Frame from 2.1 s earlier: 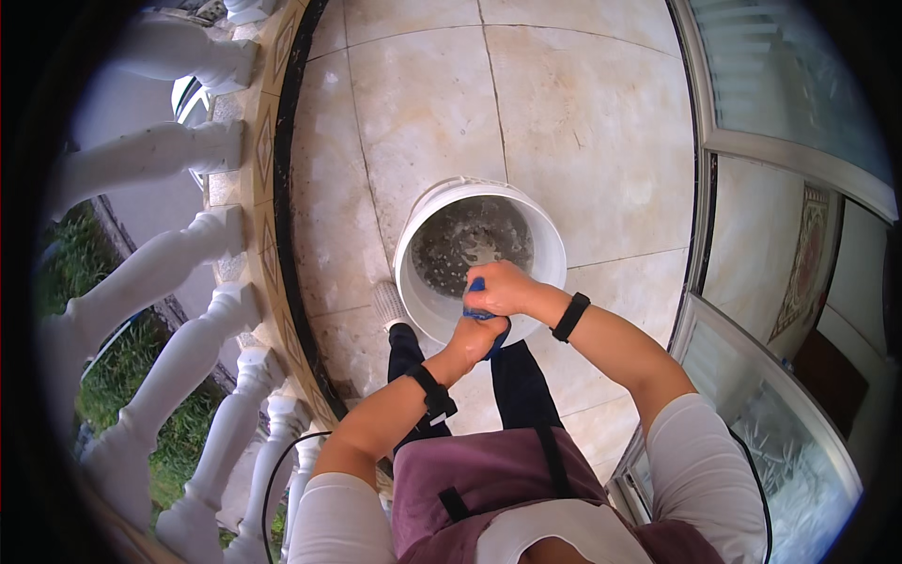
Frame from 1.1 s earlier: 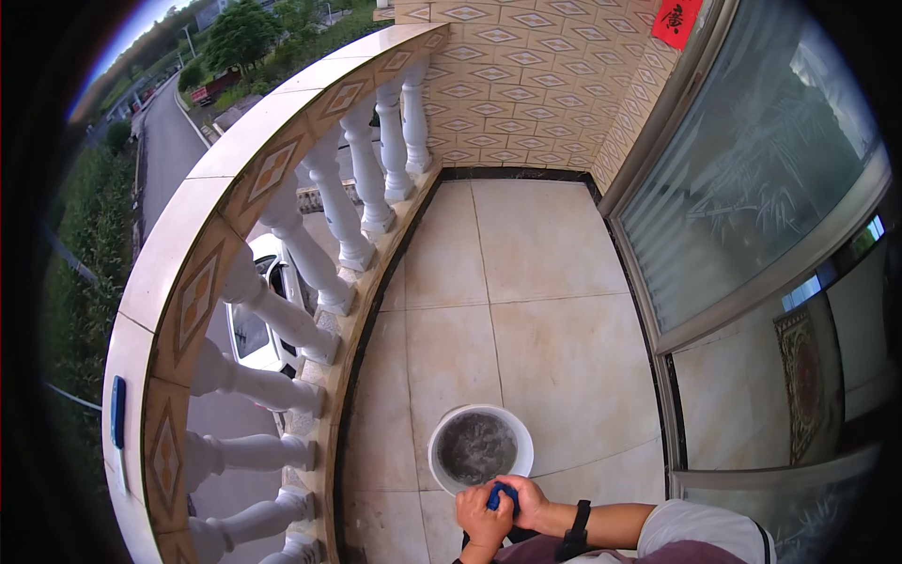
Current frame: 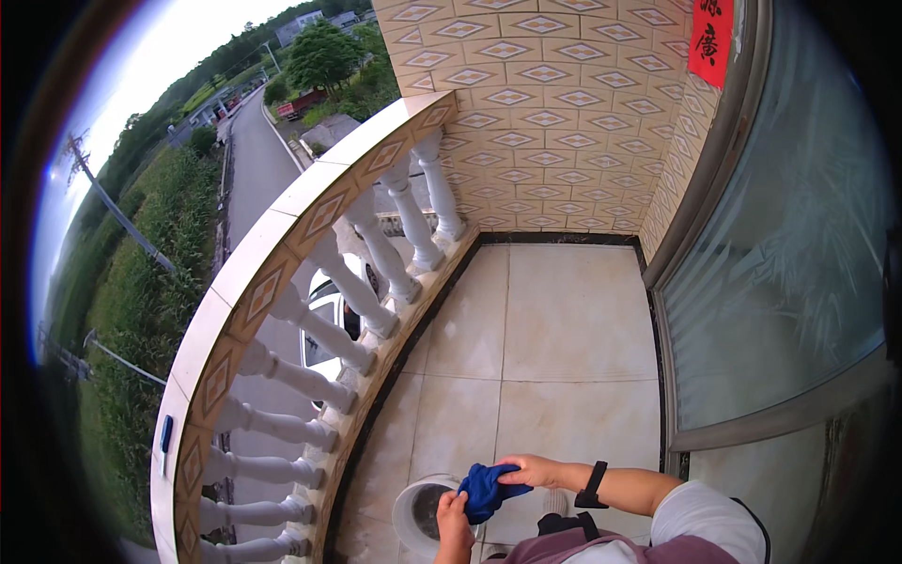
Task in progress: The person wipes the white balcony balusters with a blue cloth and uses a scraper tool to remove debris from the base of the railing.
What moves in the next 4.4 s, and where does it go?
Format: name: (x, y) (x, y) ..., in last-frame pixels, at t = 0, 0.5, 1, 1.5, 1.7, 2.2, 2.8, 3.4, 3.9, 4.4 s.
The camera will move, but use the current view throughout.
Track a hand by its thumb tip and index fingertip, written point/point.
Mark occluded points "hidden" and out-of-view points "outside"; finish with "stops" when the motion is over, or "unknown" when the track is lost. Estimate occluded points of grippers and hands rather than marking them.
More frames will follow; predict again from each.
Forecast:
blue cloth: (488, 489) (508, 340) (497, 220) (462, 208) (444, 206) (444, 207) (408, 211) (397, 218) (406, 216) (396, 228)
left hand: (463, 493)/(462, 496) (435, 341)/(441, 355) (465, 262)/(477, 260) (413, 223)/(416, 229) (407, 204)/(415, 204) (431, 198)/(424, 195) (399, 215)/(388, 215) (391, 236)/(383, 234) (402, 224)/(394, 223) (391, 239)/(383, 239)
right hand: (498, 480)/(489, 472) (566, 306)/(558, 300) (537, 146)/(525, 152) (494, 170)/(475, 184) (468, 193)/(456, 214) (461, 207)/(466, 207) (422, 191)/(423, 195) (385, 210)/(402, 180) (400, 190)/(382, 189) (390, 228)/(384, 223)

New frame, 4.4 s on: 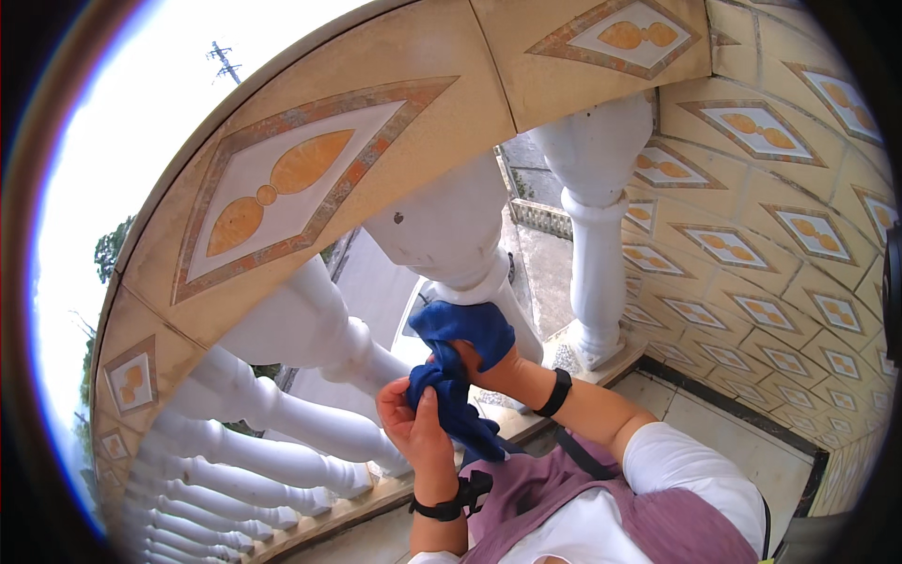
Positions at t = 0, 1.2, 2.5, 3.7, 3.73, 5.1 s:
blue cloth: (454, 360) (460, 334) (472, 286) (476, 290) (480, 287) (459, 304)
left hand: (425, 390)/(406, 381) (412, 362)/(394, 356) (454, 312)/(399, 287) (443, 306)/(383, 280) (461, 299)/(387, 278) (428, 285)/(389, 270)
right hand: (440, 352)/(431, 335) (462, 334)/(446, 324) (464, 292)/(488, 238) (485, 311)/(489, 255) (492, 317)/(495, 264) (493, 286)/(483, 277)

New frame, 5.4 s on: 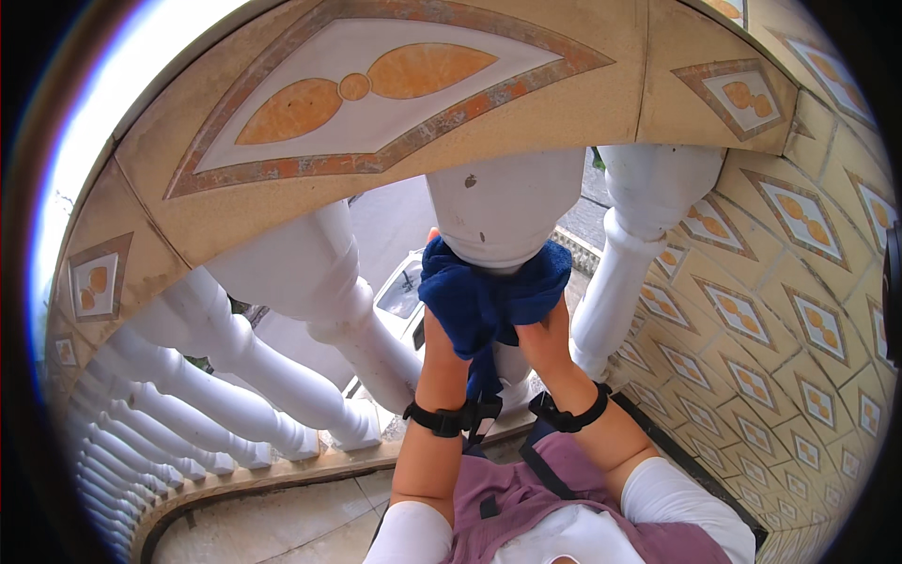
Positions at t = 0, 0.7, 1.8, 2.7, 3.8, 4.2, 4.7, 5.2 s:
blue cloth: (486, 299) (505, 333) (522, 312) (503, 299) (533, 310) (467, 310) (504, 320) (501, 385)
left hand: (483, 278)/(454, 234) (528, 334)/(475, 297) (477, 334)/(470, 338) (485, 286)/(470, 250) (499, 326)/(493, 300) (464, 314)/(415, 276) (488, 337)/(447, 308) (508, 410)/(514, 392)
right hand: (517, 293)/(525, 264) (518, 301)/(540, 225) (595, 231)/(588, 212) (561, 260)/(529, 224) (589, 259)/(572, 259) (584, 166)/(550, 140) (537, 227)/(524, 199) (521, 364)/(522, 339)

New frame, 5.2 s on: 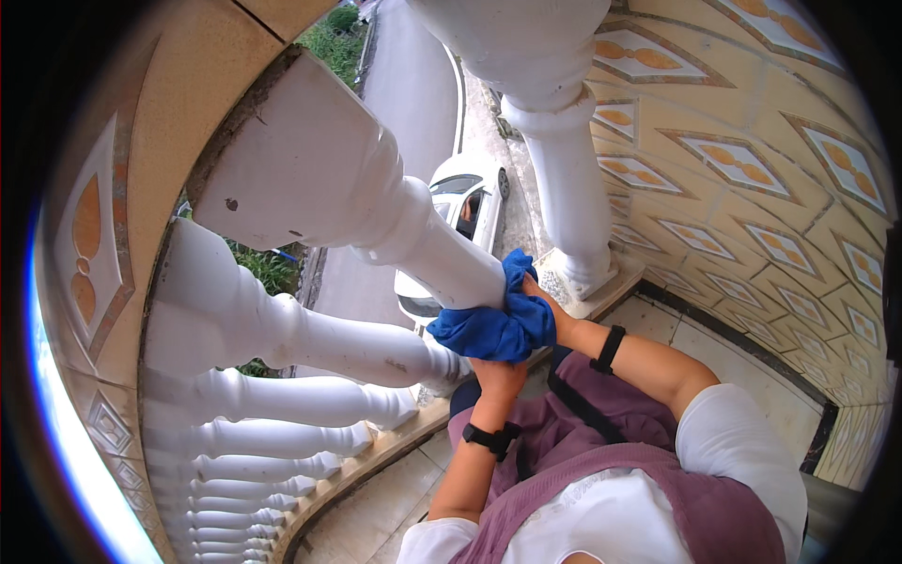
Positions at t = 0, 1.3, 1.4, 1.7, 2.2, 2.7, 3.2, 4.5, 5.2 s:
blue cloth: (496, 321) (415, 280) (417, 277) (444, 272) (474, 307) (496, 358) (539, 351) (453, 360) (412, 348)
left hand: (515, 343)/(514, 323) (341, 231)/(360, 197) (348, 225)/(369, 194) (409, 244)/(430, 229) (447, 299)/(473, 281) (500, 383)/(494, 363) (540, 372)/(541, 351) (432, 376)/(452, 359) (425, 441)/(411, 420)
right hand: (508, 292)/(502, 265) (472, 291)/(471, 225) (464, 288)/(463, 220) (480, 280)/(473, 236) (464, 361)/(462, 318) (526, 318)/(516, 314) (506, 299)/(497, 296) (508, 330)/(500, 330) (422, 325)/(405, 285)

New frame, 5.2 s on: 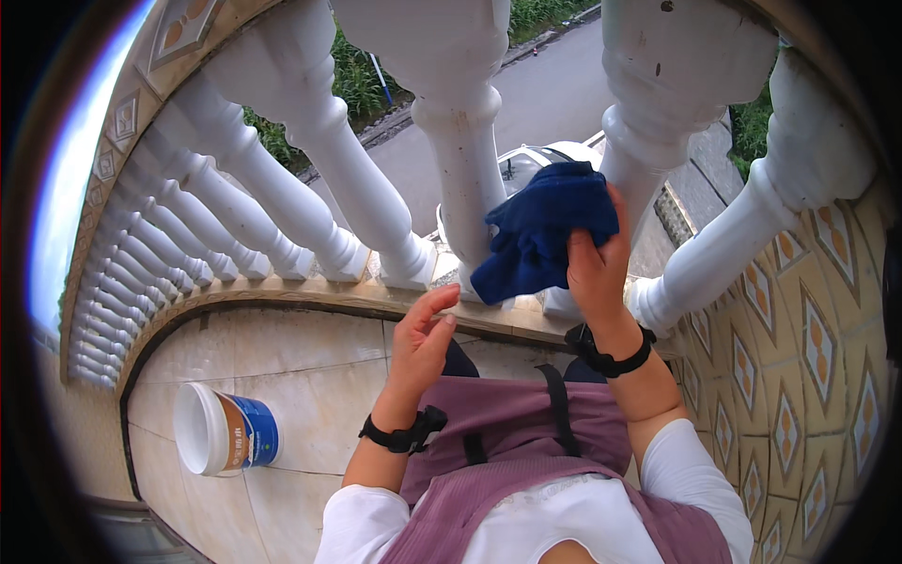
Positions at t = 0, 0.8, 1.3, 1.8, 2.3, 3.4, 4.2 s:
blue cloth: (543, 233) (528, 290) (537, 295) (531, 309) stops
blue-handled metal scraper: hidden hidden (80, 178) (80, 178) (92, 152) (366, 410) (576, 297)
left hand: (452, 319)/(457, 290) (341, 354)/(349, 339) (344, 337)/(351, 319) (175, 246)/(171, 233) (110, 155)/(104, 151) (316, 451)/(320, 451) (557, 289)/(565, 290)
right hand: (569, 225)/(586, 184) (531, 293)/(542, 266) (527, 300)/(542, 274) (306, 244)/(286, 210) (200, 56)/outside (384, 421)/(386, 425) (559, 307)/(559, 295)

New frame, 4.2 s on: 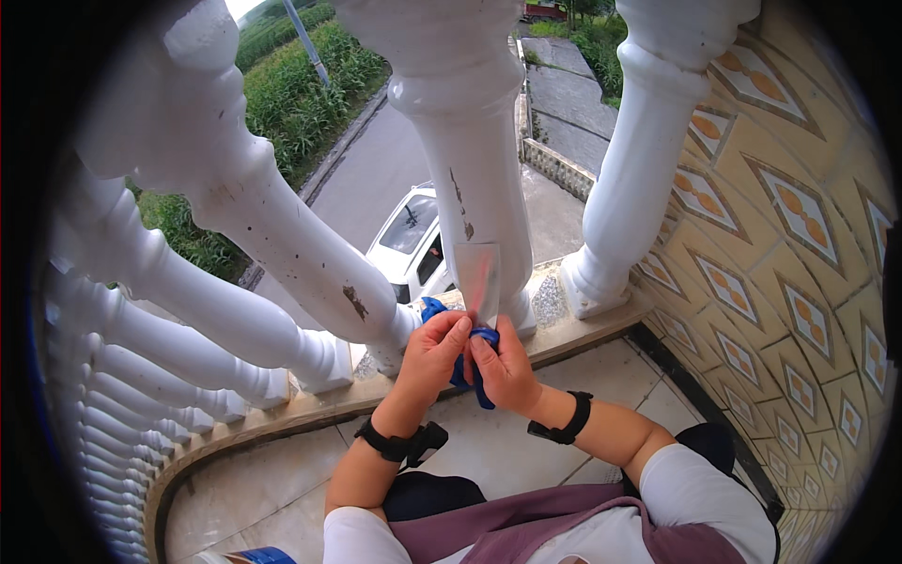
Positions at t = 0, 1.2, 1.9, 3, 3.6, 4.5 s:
blue-handled metal scraper: (482, 324) (472, 292) (566, 245) (583, 256) (548, 244) hidden
left hand: (466, 320)/(478, 316) (465, 261)/(482, 271) (391, 226)/(381, 199) (465, 242)/(397, 210) (486, 249)/(396, 210) (488, 245)/(395, 212)
right hand: (477, 341)/(473, 326) (470, 300)/(467, 282) (557, 251)/(540, 249) (542, 299)/(538, 294) (527, 290)/(514, 277) (541, 312)/(524, 283)

